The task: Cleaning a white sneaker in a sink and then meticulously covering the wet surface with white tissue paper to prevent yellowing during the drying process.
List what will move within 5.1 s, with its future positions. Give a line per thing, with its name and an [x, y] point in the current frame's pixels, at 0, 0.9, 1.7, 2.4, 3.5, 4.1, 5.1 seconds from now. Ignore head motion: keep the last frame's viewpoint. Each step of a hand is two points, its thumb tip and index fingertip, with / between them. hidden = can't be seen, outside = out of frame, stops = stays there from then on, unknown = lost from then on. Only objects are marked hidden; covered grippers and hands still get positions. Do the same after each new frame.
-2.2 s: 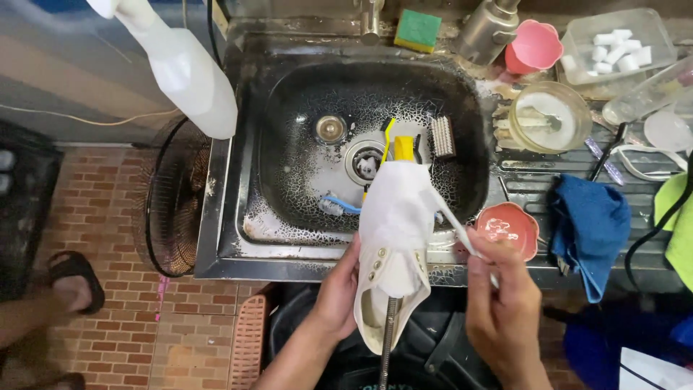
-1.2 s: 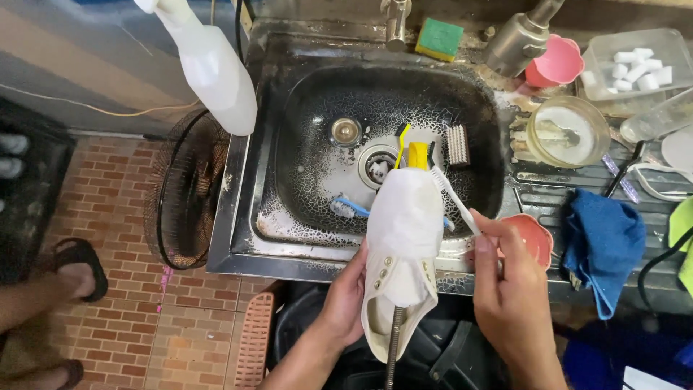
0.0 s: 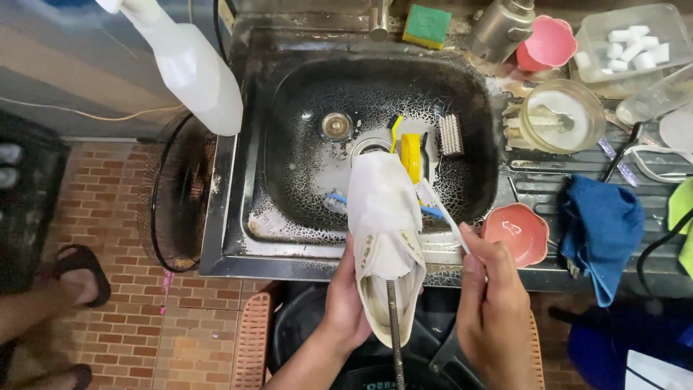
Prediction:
white canvas sneaker: [386, 245] [363, 240] [381, 249] [391, 249] [395, 249] [399, 251] [402, 255]
white toothbrush: [449, 222] [431, 232] [447, 209] [476, 188] [479, 232] [450, 225] [560, 245]
left hand: [350, 236]/[402, 227] [338, 236]/[394, 239] [351, 244]/[411, 262] [355, 241]/[418, 253] [369, 256]/[383, 221] [380, 265]/[380, 218] [383, 274]/[383, 245]
right hand: [470, 262]/[465, 233] [452, 267]/[444, 236] [464, 245]/[461, 211] [506, 218]/[489, 192] [514, 256]/[499, 245] [487, 252]/[465, 229] [588, 257]/[581, 243]

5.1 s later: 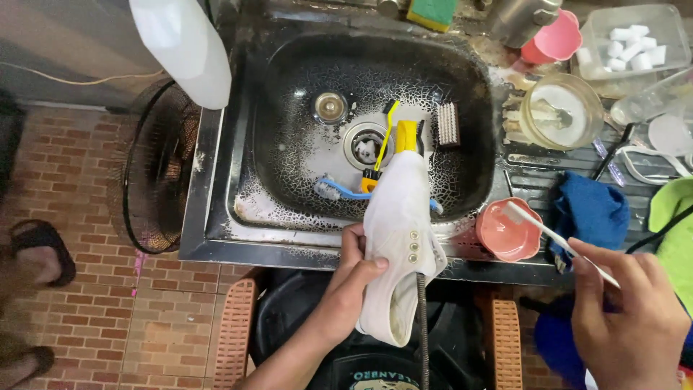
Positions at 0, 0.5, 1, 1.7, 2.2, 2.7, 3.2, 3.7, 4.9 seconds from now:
white canvas sneaker: [398, 245] [395, 250] [397, 248] [393, 243] [397, 242] [411, 252] [405, 249] [400, 249] [390, 227]
white toothbrush: [558, 241] [457, 232] [446, 227] [545, 205] [538, 239] [467, 221] [456, 211] [463, 204] [555, 249]
left hand: [380, 264]/[378, 234] [381, 264]/[373, 236] [387, 265]/[373, 239] [373, 253]/[368, 235] [370, 246]/[372, 241] [389, 252]/[384, 247] [380, 252]/[379, 247] [372, 251]/[374, 247] [364, 219]/[366, 223]
right hand: [585, 254]/[579, 239] [497, 244]/[469, 231] [482, 225]/[448, 221] [590, 223]/[569, 206] [559, 258]/[551, 242] [499, 237]/[484, 224] [488, 224]/[473, 212] [490, 218]/[477, 206] [574, 270]/[567, 250]

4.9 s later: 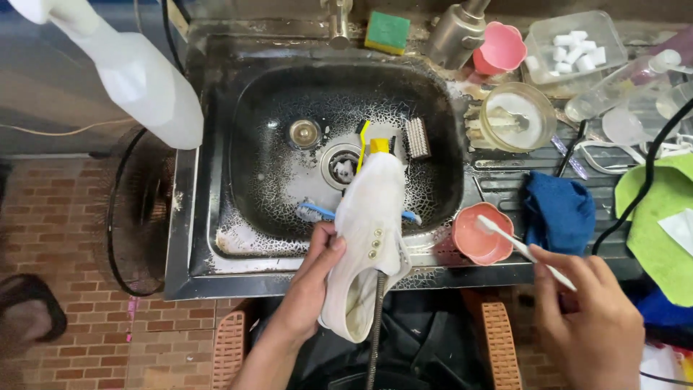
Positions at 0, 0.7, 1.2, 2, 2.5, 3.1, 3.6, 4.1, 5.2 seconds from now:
white canvas sneaker: [366, 245] [368, 257] [368, 260] [353, 250] [348, 249] [345, 249] [336, 238] [339, 238] [363, 283]
white toothbrush: [523, 249] [462, 198] [439, 198] [414, 212] [407, 216] [434, 191] [405, 219] [395, 232] [422, 236]
left hand: [340, 241]/[343, 244] [338, 251]/[342, 250] [344, 257]/[340, 251] [322, 248]/[331, 246] [318, 248]/[322, 249] [312, 248]/[330, 231] [301, 240]/[324, 218] [313, 243]/[318, 241] [348, 275]/[345, 266]
right hand: [543, 267]/[534, 249] [482, 227]/[477, 210] [479, 216]/[460, 193] [440, 235]/[427, 211] [431, 238]/[420, 213] [462, 228]/[451, 201] [429, 253]/[424, 226] [426, 258]/[414, 232] [463, 252]/[443, 238]

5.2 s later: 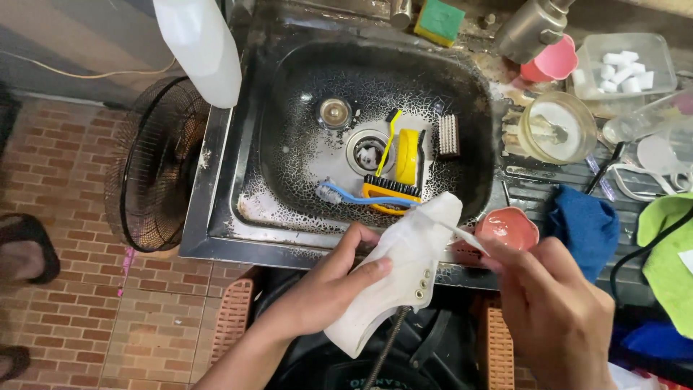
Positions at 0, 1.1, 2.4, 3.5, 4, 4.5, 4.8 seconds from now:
white canvas sneaker: [396, 273] [382, 251] [398, 243] [397, 250] [376, 231] [350, 211] [341, 194]
white toothbrush: [463, 235] [476, 201] [558, 250] [499, 185] [577, 155] [583, 141] [408, 179]
left hand: [385, 262]/[377, 254] [354, 239]/[358, 237] [364, 237]/[393, 227] [366, 241]/[386, 224] [345, 241]/[402, 241] [331, 232]/[374, 231] [325, 216]/[362, 206]
right hand: [505, 257]/[486, 240] [511, 226]/[495, 209] [578, 273]/[579, 261] [522, 222]/[521, 200] [589, 164]/[587, 158] [595, 175]/[590, 178] [430, 223]/[421, 198]

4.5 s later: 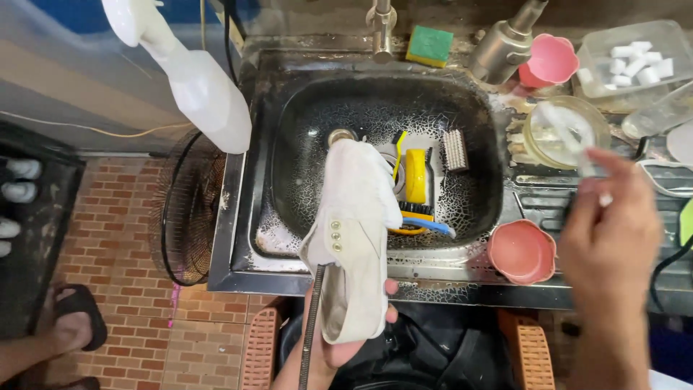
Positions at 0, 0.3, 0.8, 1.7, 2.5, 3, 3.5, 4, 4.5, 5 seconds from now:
white canvas sneaker: [351, 238] [340, 224] [340, 227] [365, 246] [343, 242] [329, 241] [338, 260] [343, 257] [367, 260] [352, 269]
white toothbrush: [575, 149] [399, 205] [396, 223] [422, 196] [416, 222] [392, 250] [401, 226] [426, 209] [576, 145] [446, 197]
left hand: [334, 261]/[377, 256] [326, 246]/[361, 233] [328, 248]/[366, 240] [323, 273]/[389, 271] [317, 278]/[377, 274] [312, 277]/[370, 272] [323, 288]/[376, 281] [320, 267]/[370, 262] [337, 265]/[349, 247] [329, 280]/[339, 253]
right hand: [592, 183]/[588, 186] [424, 246]/[414, 221] [418, 266]/[407, 244] [448, 239]/[437, 211] [439, 265]/[428, 241] [423, 288]/[409, 258] [427, 261]/[416, 231] [462, 253]/[456, 253] [591, 155]/[587, 149] [489, 211]/[464, 196]

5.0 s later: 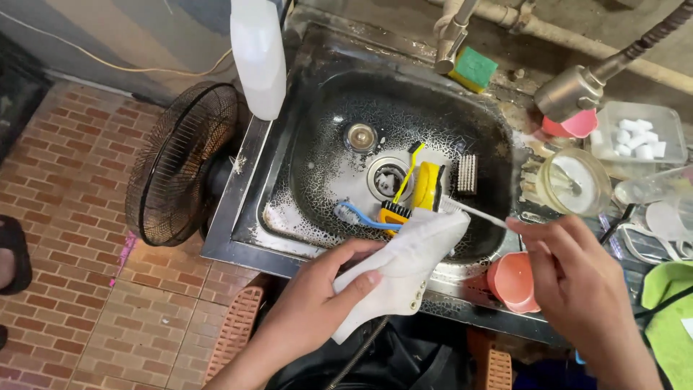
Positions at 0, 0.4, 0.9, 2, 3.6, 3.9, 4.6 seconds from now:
white canvas sneaker: [398, 269] [405, 291] [421, 311] [388, 285] [429, 322] [426, 318] [434, 328]
white toothbrush: [493, 219] [512, 208] [537, 242] [494, 270] [599, 311] [564, 269] [486, 292]
left hand: [376, 276]/[383, 249] [380, 304]/[388, 270] [376, 334]/[394, 292] [359, 290]/[372, 258] [382, 347]/[401, 306] [379, 343]/[398, 303] [391, 351]/[411, 311]
right hand: [536, 242]/[512, 223] [568, 210]/[538, 202] [598, 233]/[560, 228] [542, 317]/[503, 265] [634, 301]/outside [597, 296]/[599, 279] [546, 305]/[515, 300]

